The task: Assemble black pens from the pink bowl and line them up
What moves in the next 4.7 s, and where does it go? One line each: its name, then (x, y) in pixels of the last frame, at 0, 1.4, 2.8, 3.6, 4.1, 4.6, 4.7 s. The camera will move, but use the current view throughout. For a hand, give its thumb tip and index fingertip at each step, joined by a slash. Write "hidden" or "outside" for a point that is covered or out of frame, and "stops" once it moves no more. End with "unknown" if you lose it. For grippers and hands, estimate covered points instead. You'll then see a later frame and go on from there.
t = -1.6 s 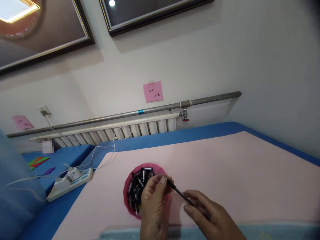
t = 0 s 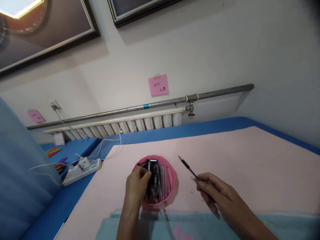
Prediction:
black pen with clear barrel: (196, 177) (184, 187) (213, 153) (216, 154) stops
black pen with clear barrel: (166, 223) (166, 223) (166, 223) (167, 211) (180, 191) (191, 181) (187, 187)
thin black ink refill: hidden hidden hidden hidden hidden (159, 161) (153, 160)
left hand: (150, 171)/(149, 172) (165, 168)/(161, 171) (152, 164)/(153, 164) (153, 175)/(154, 176) (152, 175)/(154, 179) (166, 166)/(162, 166) (160, 164)/(155, 162)
right hand: (197, 179)/(196, 186) (190, 193)/(189, 199) (209, 159)/(208, 160) (181, 227)/(181, 232) (184, 201)/(187, 208) (194, 188)/(192, 191) (192, 194)/(188, 197)

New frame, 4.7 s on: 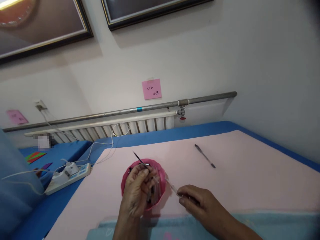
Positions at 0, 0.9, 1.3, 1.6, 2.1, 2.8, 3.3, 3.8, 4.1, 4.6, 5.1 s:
black pen with clear barrel: (175, 191) (172, 192) (176, 190) (180, 184) (180, 184) (181, 184) (182, 184) (181, 183) (188, 176) (202, 175) (204, 177)
thin black ink refill: (143, 165) (147, 165) (170, 182) hidden hidden hidden hidden hidden hidden hidden hidden
left hand: (150, 169)/(146, 166) (153, 168)/(149, 167) (160, 173)/(158, 171) (122, 167)/(121, 166) (132, 182)/(132, 182) (131, 185)/(134, 181) (131, 190)/(136, 185) (138, 188)/(144, 183) (148, 177)/(149, 174) (182, 187)/(179, 185) (183, 185)/(179, 183)
right hand: (181, 197)/(177, 200) (179, 199)/(178, 207) (179, 195)/(177, 200) (182, 190)/(180, 193) (182, 189)/(182, 192) (182, 188)/(182, 192) (183, 188)/(182, 192) (183, 189)/(182, 193) (188, 181)/(189, 187) (195, 178)/(195, 176) (192, 177)/(193, 181)

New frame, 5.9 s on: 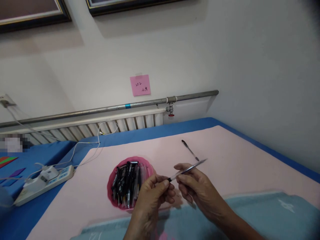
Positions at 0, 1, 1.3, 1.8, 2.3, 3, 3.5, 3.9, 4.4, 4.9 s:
black pen with clear barrel: (186, 171) (186, 170) (185, 169) (184, 167) (182, 169) (157, 192) (162, 193) (166, 193) (172, 180) (174, 179)
small black pen end plug: (169, 180) (170, 180) (170, 180) (173, 183) (175, 188) hidden hidden hidden hidden hidden
black pen grip sleeve: hidden hidden hidden hidden hidden (142, 171) (150, 174) (156, 174) (167, 164) (168, 164)
left hand: (171, 180)/(167, 180) (171, 179)/(168, 181) (172, 179)/(169, 181) (172, 183)/(175, 181) (128, 180)/(129, 178) (142, 168)/(139, 167) (152, 171)/(150, 171) (159, 173)/(158, 173) (130, 169)/(132, 167) (109, 178)/(113, 178)
right hand: (178, 173)/(177, 171) (177, 172)/(176, 172) (176, 172)/(176, 174) (174, 172)/(176, 175) (176, 173)/(177, 176) (162, 203)/(168, 214) (163, 199)/(169, 209) (164, 195)/(167, 204) (168, 183)/(173, 191) (170, 182)/(174, 189)

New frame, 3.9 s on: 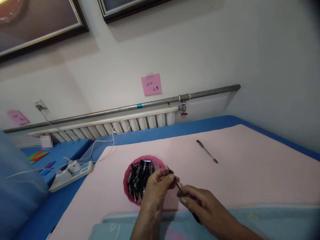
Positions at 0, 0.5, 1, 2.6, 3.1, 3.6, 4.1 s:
black pen with clear barrel: (183, 194) (189, 181) (191, 181) (188, 182) (189, 181) (180, 190) (182, 190)
black pen grip sleeve: (171, 174) (183, 165) (184, 165) (181, 167) (182, 167) (171, 180) (172, 179)
left hand: (175, 174)/(174, 173) (145, 168)/(146, 165) (126, 175)/(129, 175) (129, 169)/(131, 164) (131, 167)/(134, 168) (161, 165)/(159, 165) (167, 168)/(166, 168)
right hand: (181, 196)/(184, 206) (185, 184)/(190, 193) (187, 183)/(191, 192) (185, 187)/(188, 192) (186, 186)/(191, 193) (183, 196)/(185, 205) (183, 195)/(185, 202)

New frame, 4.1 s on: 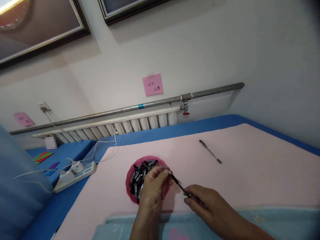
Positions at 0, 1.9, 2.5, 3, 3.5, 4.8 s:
left hand: (169, 168)/(168, 169) (168, 164)/(169, 169) (167, 165)/(167, 168) (167, 164)/(168, 169) (163, 165)/(165, 165) (151, 165)/(149, 165)
right hand: (186, 196)/(188, 203) (186, 185)/(187, 192) (184, 190)/(188, 194) (180, 192)/(183, 196) unknown

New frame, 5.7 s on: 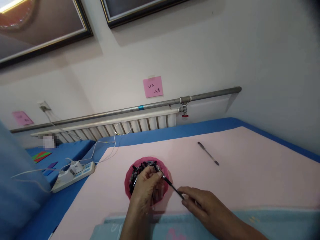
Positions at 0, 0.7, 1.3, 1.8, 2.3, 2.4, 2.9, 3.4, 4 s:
black pen with clear barrel: (176, 191) (211, 149) (212, 151) (212, 152) (211, 152) (210, 152) stops
clear and black pen cap: (159, 171) (205, 139) (206, 143) (206, 145) (204, 145) (203, 145) (200, 145) stops
left hand: (163, 170)/(159, 173) (169, 173)/(167, 171) (165, 174)/(163, 171) (146, 168)/(146, 166) (149, 169)/(148, 167) (148, 170)/(148, 167) (126, 166)/(127, 165) (135, 174)/(137, 172) (146, 183)/(148, 182)
right hand: (182, 197)/(177, 200) (217, 159)/(214, 158) unknown

